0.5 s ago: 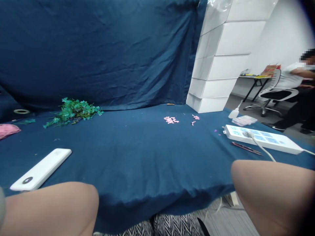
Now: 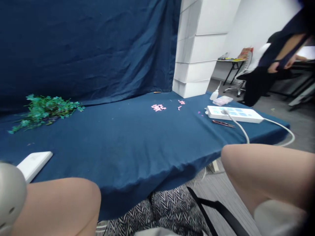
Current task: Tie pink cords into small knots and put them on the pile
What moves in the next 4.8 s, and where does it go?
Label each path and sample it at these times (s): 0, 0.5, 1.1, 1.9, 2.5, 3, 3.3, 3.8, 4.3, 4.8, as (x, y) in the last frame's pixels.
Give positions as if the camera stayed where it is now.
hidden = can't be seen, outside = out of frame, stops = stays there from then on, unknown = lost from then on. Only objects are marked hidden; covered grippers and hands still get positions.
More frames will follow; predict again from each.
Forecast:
small pink cord knot: hidden (112, 106) (143, 135) (141, 137) (143, 139) stops

